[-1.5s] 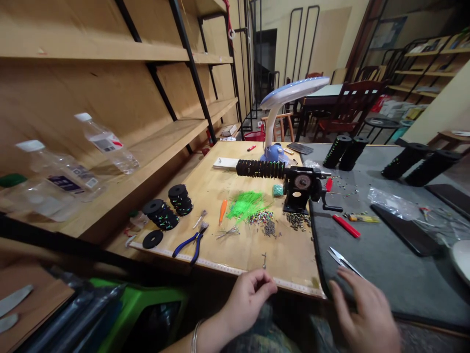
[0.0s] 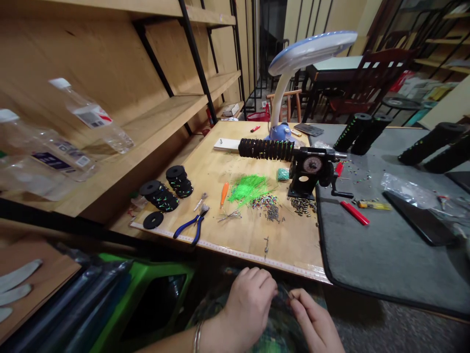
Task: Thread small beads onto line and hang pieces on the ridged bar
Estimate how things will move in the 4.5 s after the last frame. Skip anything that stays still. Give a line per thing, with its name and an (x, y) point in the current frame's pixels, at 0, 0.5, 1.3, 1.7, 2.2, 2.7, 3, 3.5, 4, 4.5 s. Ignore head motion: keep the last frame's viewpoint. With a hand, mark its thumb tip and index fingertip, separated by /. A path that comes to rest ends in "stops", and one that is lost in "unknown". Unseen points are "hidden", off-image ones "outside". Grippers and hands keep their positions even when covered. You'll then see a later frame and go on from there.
silver thread snips: (286, 295) (285, 295) (354, 257) stops
left hand: (271, 287)/(273, 299) (273, 289)/(274, 300) (257, 277)/(257, 290) (243, 268)/(245, 278) (228, 256)/(231, 263) (221, 254)/(224, 263) (197, 246)/(203, 251) (212, 277)/(220, 256) (226, 274)/(223, 246) (223, 270)/(225, 250)
right hand: (290, 301)/(288, 312) (289, 300)/(288, 314) (317, 265)/(318, 246) (246, 278)/(242, 264) (233, 261)/(232, 249) (226, 260)/(232, 270) (230, 252)/(235, 260) (224, 248)/(231, 256) (231, 249)/(233, 259) (259, 255)/(261, 266)

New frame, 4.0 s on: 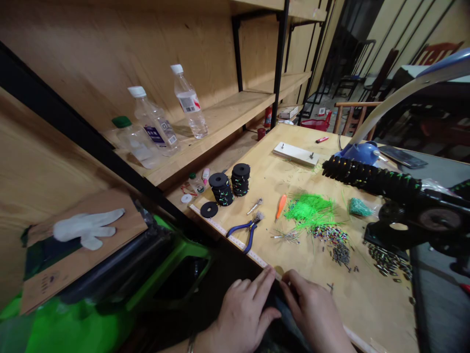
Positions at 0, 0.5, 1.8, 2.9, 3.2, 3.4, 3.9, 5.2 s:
thin fishing line with small beads and swivel: hidden hidden (324, 309) (314, 303) (313, 301) (313, 300) (317, 299) (319, 295)
left hand: (278, 310)/(277, 272) (276, 304)/(277, 277) (318, 312)/(325, 319) (301, 282)/(299, 290) (299, 280)/(296, 289) (298, 279)/(295, 287) (301, 280)/(297, 287) (312, 295)/(312, 303)
right hand: (285, 280)/(284, 291) (322, 306)/(322, 323) (325, 311)/(327, 325) (336, 312)/(332, 313) (334, 308)/(334, 312) (337, 308)/(336, 311) (339, 303)/(339, 308) (324, 295)/(326, 309)

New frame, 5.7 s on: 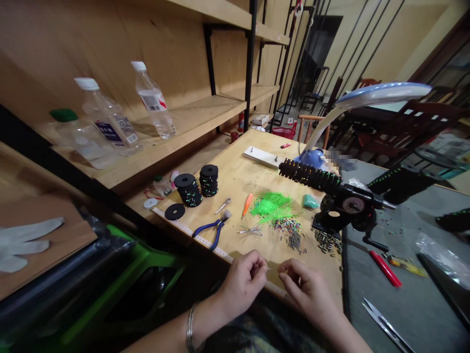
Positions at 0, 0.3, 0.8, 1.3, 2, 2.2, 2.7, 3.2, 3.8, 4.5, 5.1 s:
thin fishing line with small beads and swivel: (272, 270) (274, 273) (276, 280) (279, 287) (276, 284) (278, 282) (298, 269) (301, 274) (303, 272) (307, 266) (309, 266)
left hand: (265, 268)/(264, 275) (258, 260)/(255, 269) (278, 288)/(282, 280) (275, 284)/(273, 288) (276, 289)/(273, 290) (273, 283)/(275, 287) (303, 276)/(295, 272) (303, 275)/(291, 279) (306, 275)/(298, 278) (298, 284)/(303, 271) (297, 274)/(295, 283)
right hand: (281, 274)/(279, 279) (290, 278)/(289, 281) (286, 281)/(276, 259) (286, 287)/(285, 291) (303, 266)/(313, 280) (300, 270)/(310, 285) (302, 266)/(297, 268) (304, 269)/(311, 283) (307, 266)/(314, 279) (314, 261)/(320, 275) (317, 261)/(324, 274)

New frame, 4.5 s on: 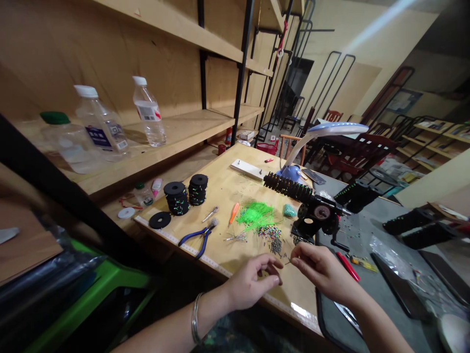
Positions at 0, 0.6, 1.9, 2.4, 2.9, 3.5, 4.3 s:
left hand: (279, 280)/(283, 269) (278, 272)/(276, 280) (284, 272)/(287, 267) (289, 262)/(287, 261) (291, 267)/(285, 271) (282, 263)/(278, 268) (287, 259)/(287, 264)

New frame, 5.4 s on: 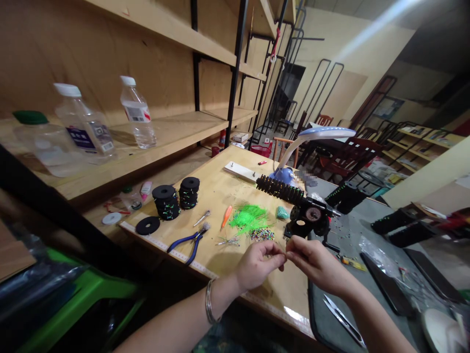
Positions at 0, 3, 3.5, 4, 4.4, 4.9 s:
thin fishing line with small beads and swivel: (286, 256) hidden hidden hidden (263, 186) (266, 188)
black winder crank handle: (331, 247) (326, 246) (350, 230) (338, 220) (329, 227) (327, 232)
right hand: (285, 252)/(292, 263) (334, 250)/(328, 245) (346, 232)/(344, 229) (335, 218)/(331, 217) (331, 229)/(324, 226) (331, 234)/(323, 228)

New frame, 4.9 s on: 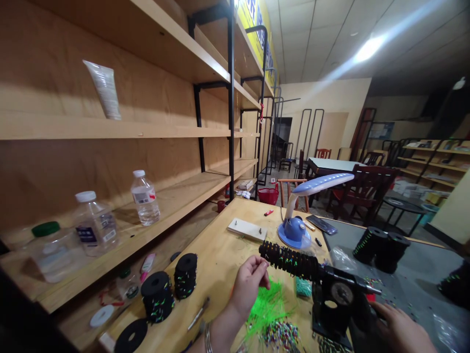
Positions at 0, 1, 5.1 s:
thin fishing line with small beads and swivel: (268, 262) (264, 276) (268, 264)
left hand: (269, 261)/(266, 268) (267, 282)/(271, 301) (267, 263)/(270, 279)

